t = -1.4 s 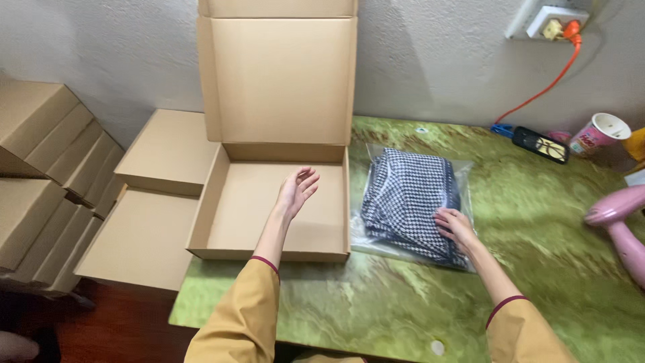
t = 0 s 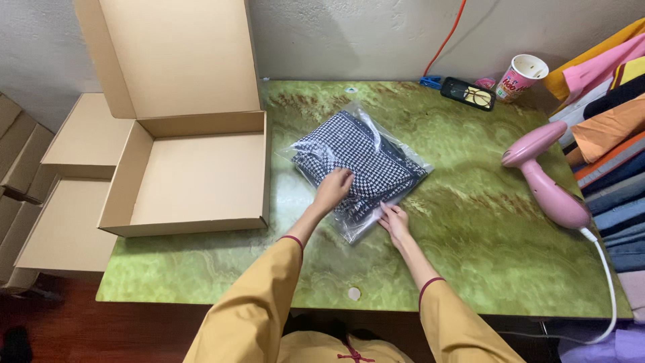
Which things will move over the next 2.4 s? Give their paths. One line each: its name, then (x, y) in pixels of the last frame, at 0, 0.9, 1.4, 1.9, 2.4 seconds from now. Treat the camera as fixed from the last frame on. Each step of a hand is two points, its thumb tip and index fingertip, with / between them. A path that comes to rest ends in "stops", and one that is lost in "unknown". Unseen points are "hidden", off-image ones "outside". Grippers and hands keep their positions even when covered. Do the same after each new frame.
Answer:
houndstooth garment in clear plastic bag: (358, 166) (395, 196) (385, 186) (237, 166) (193, 170)
left hand: (354, 176)/(353, 176) (362, 171)/(347, 181) (374, 155)/(355, 152) (153, 159)/(169, 153) (117, 152)/(138, 154)
right hand: (379, 201)/(384, 204) (443, 191)/(433, 195) (426, 193)/(416, 191) (304, 148)/(294, 147) (248, 151)/(246, 152)

